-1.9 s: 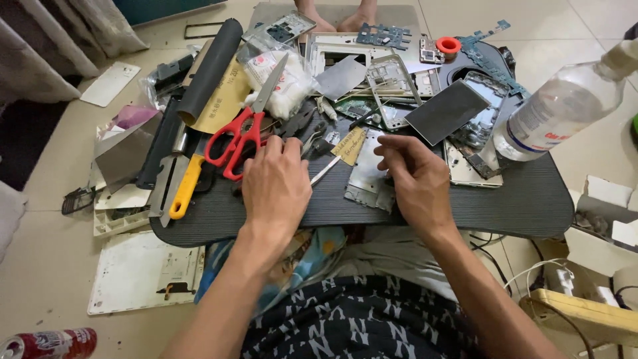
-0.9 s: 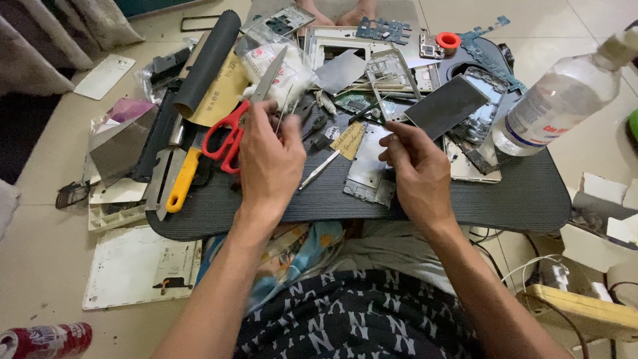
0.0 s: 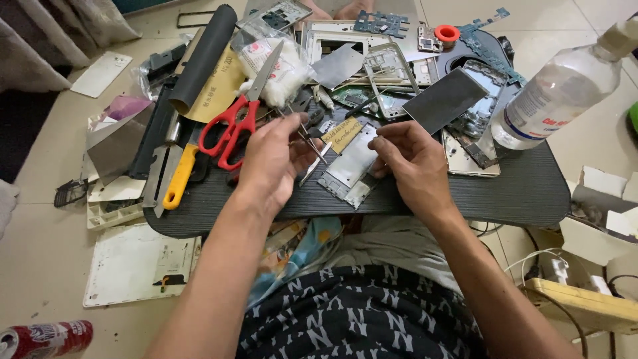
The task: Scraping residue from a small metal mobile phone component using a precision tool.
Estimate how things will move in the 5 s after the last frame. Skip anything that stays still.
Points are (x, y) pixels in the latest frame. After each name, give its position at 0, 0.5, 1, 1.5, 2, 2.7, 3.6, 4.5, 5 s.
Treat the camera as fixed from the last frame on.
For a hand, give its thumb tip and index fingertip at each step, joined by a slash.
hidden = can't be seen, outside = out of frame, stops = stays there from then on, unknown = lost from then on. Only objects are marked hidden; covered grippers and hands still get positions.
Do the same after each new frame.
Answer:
metal tweezers: (308, 140) (319, 120) (350, 133) (350, 140) (346, 122) (357, 134) (359, 147) (361, 147) (351, 141)
small dirty cotton wad: hidden hidden (365, 150) (366, 155) (393, 134) (384, 135) (378, 142) (377, 139) (369, 133)
left hand: (295, 116)/(303, 117) (312, 126)/(319, 117) (354, 140)/(351, 128) (355, 141)/(351, 130) (337, 138)/(343, 124) (350, 136)/(355, 133) (356, 149)/(357, 153) (354, 149)/(356, 154) (348, 145)/(345, 145)
right hand: (378, 141)/(378, 132) (378, 140)/(376, 131) (355, 166)/(365, 140) (359, 166)/(363, 147) (399, 135)/(410, 133) (392, 139)/(386, 125) (386, 142)/(381, 131) (376, 145)/(378, 135) (525, 121)/(499, 136)

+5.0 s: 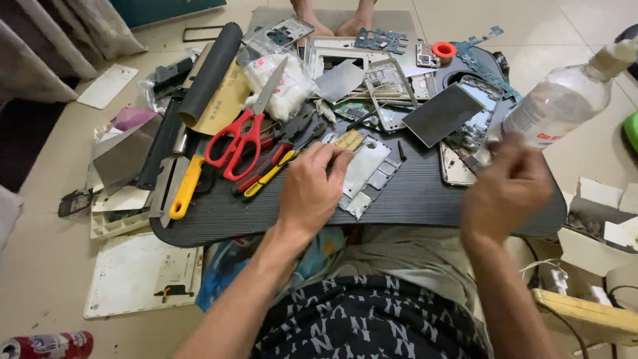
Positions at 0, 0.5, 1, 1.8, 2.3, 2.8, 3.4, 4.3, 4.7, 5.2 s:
metal tweezers: (353, 152) (347, 151) (346, 151) (348, 157) (350, 157) (347, 155) (348, 156) (347, 176) (339, 156) (350, 156)
clear plastic alcohol bottle: (554, 108) (553, 100) (449, 144) (440, 149) (443, 147) (559, 121) (571, 118) (565, 121) stops
small dirty cotton wad: (370, 145) (360, 145) (359, 146) (363, 154) (364, 155) (359, 154) (360, 155) (357, 176) (348, 152) (357, 152)
left hand: (350, 156)/(346, 156) (336, 155)/(333, 159) (336, 156)/(332, 157) (339, 159)/(337, 161) (341, 160)/(337, 162) (340, 158)/(335, 160) (339, 159)/(334, 161) (342, 175)/(338, 183) (336, 159)/(331, 161) (343, 158)/(338, 157)
right hand: (520, 134)/(496, 148) (520, 98)/(592, 86) (441, 167)/(451, 111) (451, 167)/(424, 123) (451, 160)/(428, 121) (519, 129)/(607, 105) (545, 116)/(608, 110) (386, 180)/(386, 148) (386, 177)/(374, 156) (389, 176)/(379, 155)

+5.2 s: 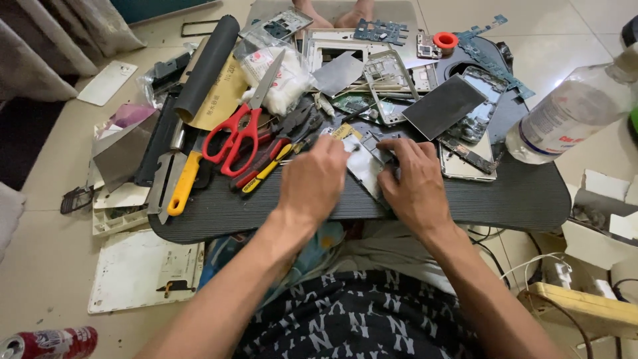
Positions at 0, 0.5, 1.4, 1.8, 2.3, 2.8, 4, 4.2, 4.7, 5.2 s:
metal tweezers: (350, 151) (343, 140) (346, 148) (339, 148) (334, 149) hidden (335, 145) (347, 152) (365, 164) (348, 162)
small dirty cotton wad: (357, 147) (350, 137) (353, 146) (346, 145) (340, 146) hidden (342, 142) (354, 147) (373, 160) (356, 159)
left hand: (343, 153)/(338, 152) (338, 143)/(329, 143) (338, 149)/(332, 152) (331, 151)/(326, 152) (328, 154)/(321, 154) (320, 160)/(310, 160) (331, 148)/(323, 148) (343, 154)/(335, 153) (357, 167)/(352, 170) (341, 166)/(335, 170)

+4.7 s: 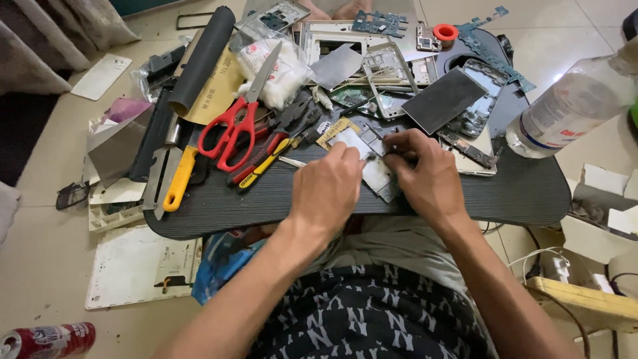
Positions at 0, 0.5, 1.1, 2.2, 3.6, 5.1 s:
metal tweezers: (364, 160) (346, 158) (355, 178) (337, 149) (339, 143) (356, 175)
small dirty cotton wad: (372, 156) (354, 155) (362, 176) (345, 146) (347, 140) (365, 173)
left hand: (356, 162)/(351, 165) (339, 162)/(333, 166) (348, 187)/(343, 189) (330, 150)/(326, 156) (335, 147)/(327, 149) (350, 180)/(341, 183)

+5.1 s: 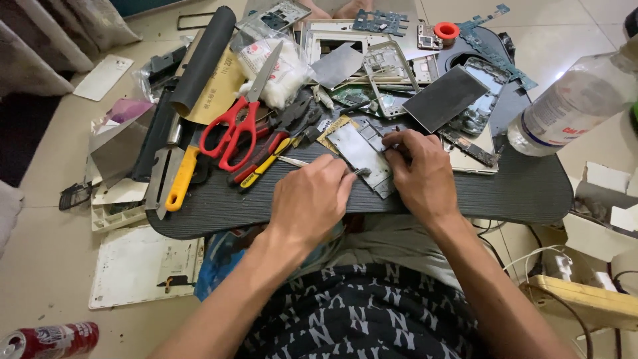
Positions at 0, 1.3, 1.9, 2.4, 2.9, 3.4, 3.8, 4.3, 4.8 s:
metal tweezers: (356, 174) (367, 182) (359, 162) (371, 169) (373, 167) (378, 168) (371, 167) (367, 171) (359, 171)
small dirty cotton wad: (365, 172) (377, 178) (367, 160) (379, 166) (383, 165) (388, 165) (383, 164) (374, 168) (367, 167)
left hand: (349, 178)/(341, 181) (362, 188)/(353, 189) (354, 165)/(345, 170) (368, 172)/(360, 176) (366, 171)/(357, 173) (371, 171)/(362, 176) (365, 171)/(356, 174) (361, 176)/(353, 179) (356, 178)/(345, 182)

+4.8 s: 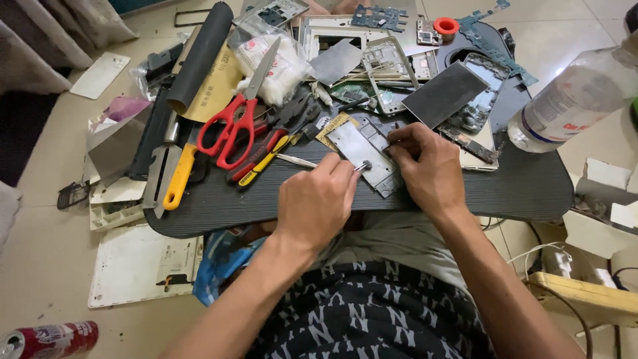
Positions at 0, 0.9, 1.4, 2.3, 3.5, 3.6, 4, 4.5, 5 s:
silver metal phone plate: (365, 156) (364, 154) (364, 156) (369, 156) (361, 151) (363, 151) (365, 150) (366, 151) (356, 139)
metal tweezers: (359, 169) (372, 165) (374, 172) (346, 142) (338, 127) (351, 135) (365, 145) (366, 145) hidden
small dirty cotton wad: (367, 165) (380, 162) (383, 169) (357, 141) (353, 127) (362, 133) (379, 145) (379, 144) hidden
left hand: (355, 175)/(344, 179) (366, 170)/(356, 174) (370, 167)/(363, 174) (342, 148)/(334, 145) (338, 123)/(328, 127) (346, 132)/(337, 138) (363, 142)/(352, 148) (362, 141)/(354, 147) (324, 121)/(319, 122)
right hand: (392, 154)/(387, 142) (391, 155)/(386, 141) (391, 155)/(385, 143) (367, 187)/(404, 152) (353, 178)/(385, 136) (354, 176)/(386, 136) (356, 178)/(385, 135) (355, 177)/(386, 137) (395, 153)/(380, 143)

